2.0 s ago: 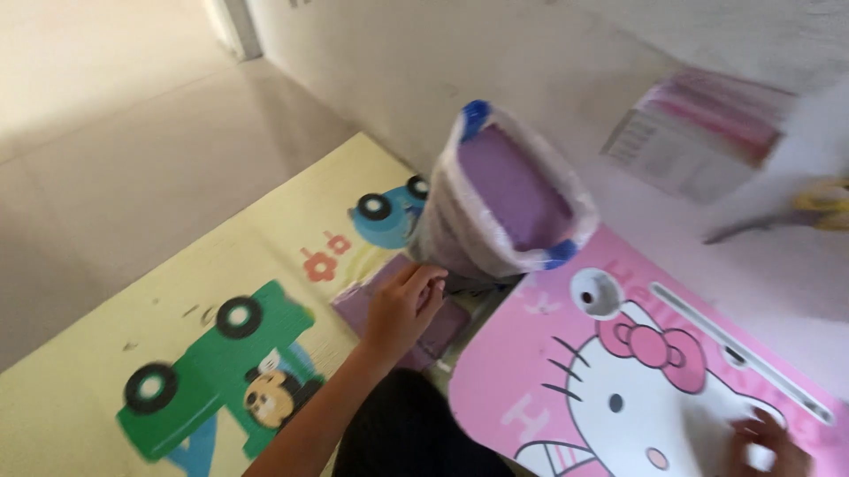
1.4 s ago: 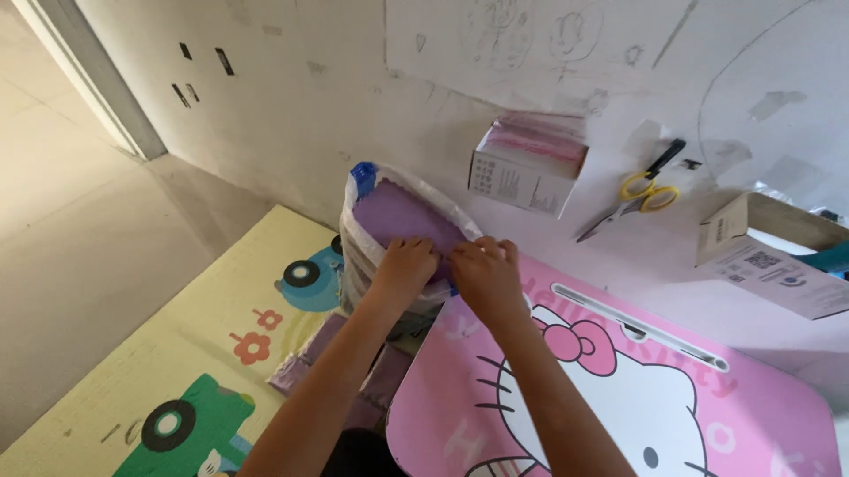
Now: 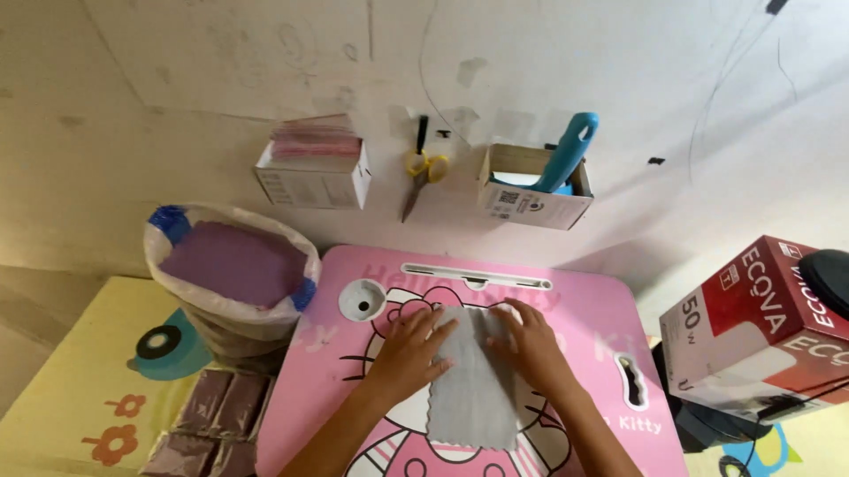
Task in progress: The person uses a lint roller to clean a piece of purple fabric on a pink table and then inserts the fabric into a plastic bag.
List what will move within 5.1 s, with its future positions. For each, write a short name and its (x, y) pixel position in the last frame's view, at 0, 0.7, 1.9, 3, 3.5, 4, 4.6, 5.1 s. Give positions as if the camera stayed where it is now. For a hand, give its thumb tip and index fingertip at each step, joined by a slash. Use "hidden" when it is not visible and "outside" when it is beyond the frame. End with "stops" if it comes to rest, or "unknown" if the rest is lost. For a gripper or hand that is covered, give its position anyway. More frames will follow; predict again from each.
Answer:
purple and gray scalloped cloth: (472, 378) (481, 373) (473, 369) (468, 361) (462, 368) (470, 366) (465, 358) (463, 357)
blue-handled lint roller: (552, 175) (552, 175) (510, 424) hidden (488, 335) (506, 443) (471, 389) (483, 406)
left hand: (448, 359)/(450, 319) (456, 366)/(454, 329) (441, 347)/(442, 321) (436, 340)/(438, 319) (432, 338)/(436, 317) (431, 342)/(436, 318) (414, 333)/(430, 308) (429, 342)/(432, 323)
right hand: (491, 344)/(494, 309) (571, 175)/(540, 154) (544, 461)/(530, 445) unknown

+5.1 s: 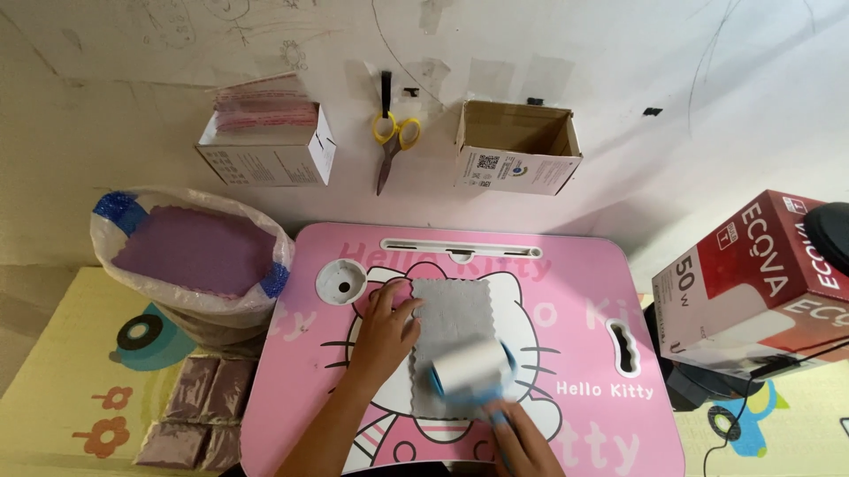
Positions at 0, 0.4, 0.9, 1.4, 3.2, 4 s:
blue-handled lint roller: (478, 383) (442, 293) (501, 428) (481, 293) (492, 410) (501, 414)
left hand: (418, 322)/(421, 302) (392, 309)/(396, 276) (426, 325)/(429, 303) (423, 322)/(424, 303) (421, 321)/(419, 301) (419, 316)/(420, 304)
right hand: (500, 423)/(480, 412) (455, 309)/(441, 300) (513, 461)/(506, 449) (486, 313)/(476, 299) (501, 444)/(490, 427) (515, 441)/(501, 427)

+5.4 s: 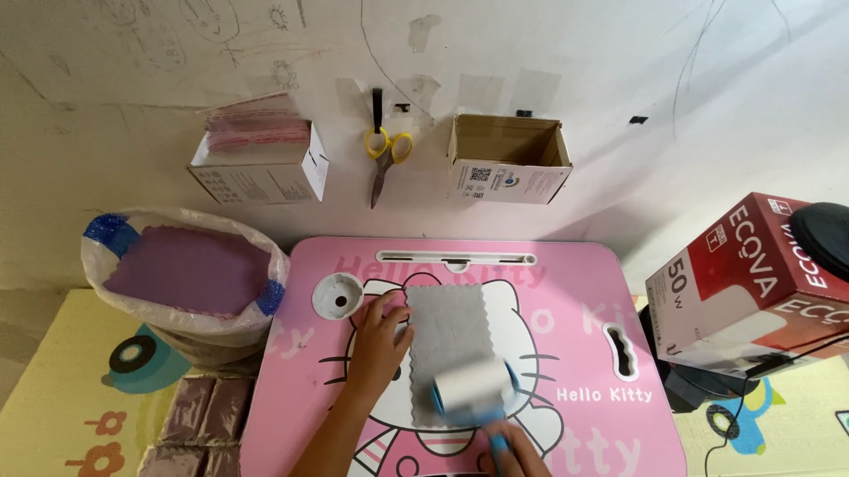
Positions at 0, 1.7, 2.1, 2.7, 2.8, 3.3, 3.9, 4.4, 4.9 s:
purple and gray scalloped cloth: (450, 350) (443, 360) (451, 355) (447, 337) (449, 351) (446, 367) (443, 375) (451, 346) (444, 357)
blue-handled lint roller: (480, 401) (476, 347) (506, 436) (464, 386) (480, 409) (456, 356) (459, 362) (476, 389) (460, 313)
right hand: (495, 434)/(478, 417) (486, 381)/(471, 373) (538, 473)/(525, 474) (496, 420)/(477, 417) (514, 449)/(493, 440) (474, 393)/(457, 381) (480, 402)/(463, 387) (485, 430)/(468, 413) (468, 338)/(455, 324)

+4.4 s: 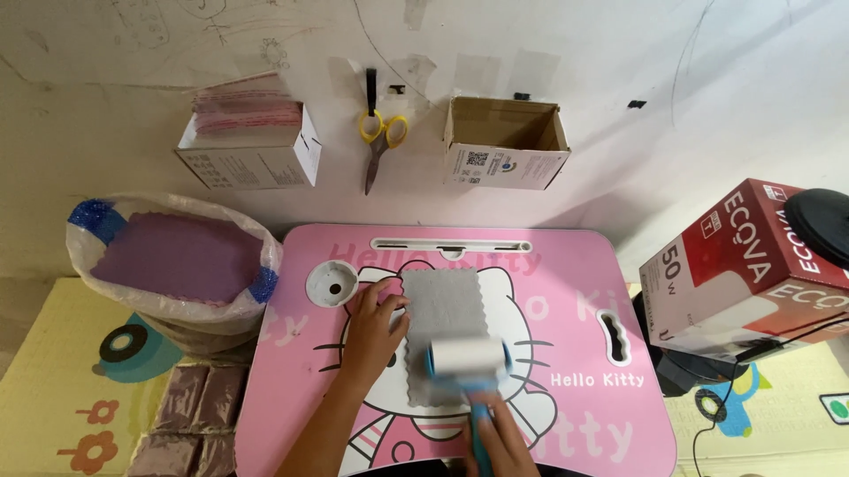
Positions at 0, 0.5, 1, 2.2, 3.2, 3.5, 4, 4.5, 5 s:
purple and gray scalloped cloth: (447, 331) (440, 342) (445, 335) (446, 332) (446, 312) (444, 310) (446, 323) (440, 337) (447, 342)
blue-handled lint roller: (471, 374) (456, 299) (484, 405) (511, 418) (490, 101) (484, 109) (510, 130) stops
left hand: (408, 318)/(406, 305) (408, 319)/(405, 307) (406, 317)/(405, 305) (411, 318)/(410, 297) (410, 310)/(408, 291) (409, 309)/(409, 291) (402, 303)/(399, 279) (398, 286)/(394, 271) (395, 286)/(398, 278)
right hand: (480, 414)/(463, 397) (465, 323)/(452, 309) (513, 454)/(496, 442) (555, 439)/(558, 417) (552, 92)/(535, 102) (520, 112)/(503, 118) (479, 308)/(463, 294) (467, 286)/(457, 265) (466, 281)/(466, 275)

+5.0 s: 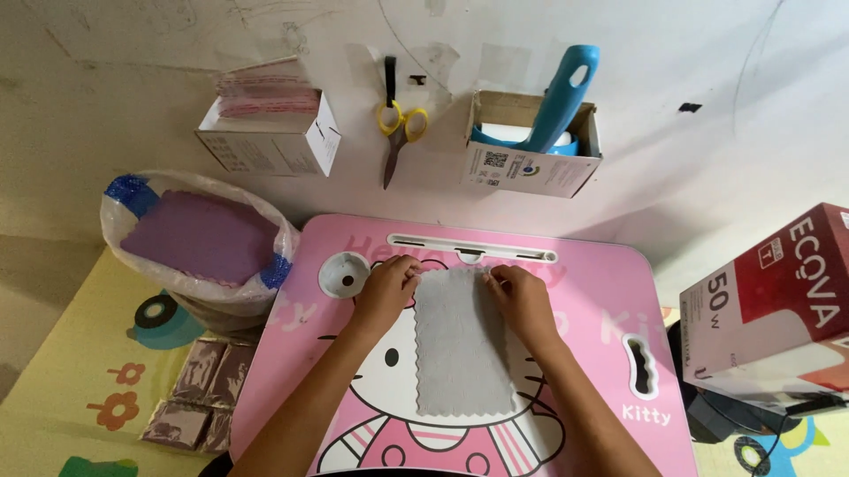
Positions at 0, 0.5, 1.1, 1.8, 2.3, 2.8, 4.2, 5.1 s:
purple and gray scalloped cloth: (462, 342) (462, 345) (467, 363) (467, 366) (469, 368) (473, 367) (471, 366) (470, 360)
blue-handled lint roller: (541, 134) (541, 134) (541, 134) (541, 134) (541, 134) (541, 134) (511, 107) (541, 398)
left hand: (416, 280)/(420, 272) (422, 296)/(426, 289) (420, 388)/(425, 383) (418, 398)/(425, 394) (405, 402)/(424, 391) (419, 348)/(434, 323) (439, 364)/(437, 321) (441, 371)/(439, 317)
right hand: (488, 282)/(489, 276) (503, 301)/(500, 294) (512, 402)/(503, 379) (517, 414)/(501, 387) (530, 428)/(504, 392) (464, 464)/(447, 415) (577, 72)/(570, 89) (594, 451)/(579, 419)

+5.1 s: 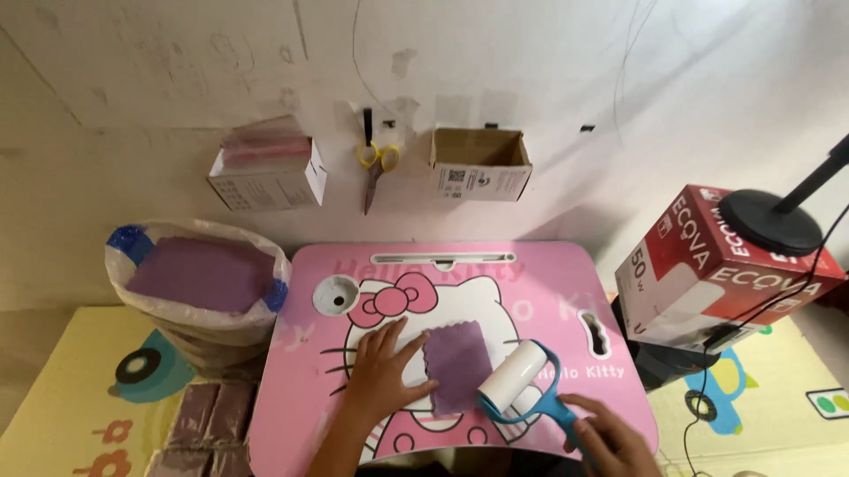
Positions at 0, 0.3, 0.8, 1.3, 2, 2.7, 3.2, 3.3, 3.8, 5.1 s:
blue-handled lint roller: (525, 390) (503, 394) (476, 361) (496, 406) (518, 420) (487, 401) (476, 375) (464, 355) (495, 418) (490, 393)
left hand: (435, 382)/(426, 333) (433, 381)/(427, 331) (432, 385)/(422, 328) (434, 389)/(426, 335) (435, 396)/(427, 337) (430, 382)/(426, 336) (434, 398)/(417, 325) stops
right hand: (577, 422)/(560, 400) (539, 426)/(525, 407) (500, 389)/(491, 370) (516, 449)/(504, 429) (561, 452)/(539, 433) (530, 420)/(509, 413) (500, 407)/(487, 390) (486, 384)/(475, 365) (518, 459)/(509, 438) (515, 434)/(500, 413)

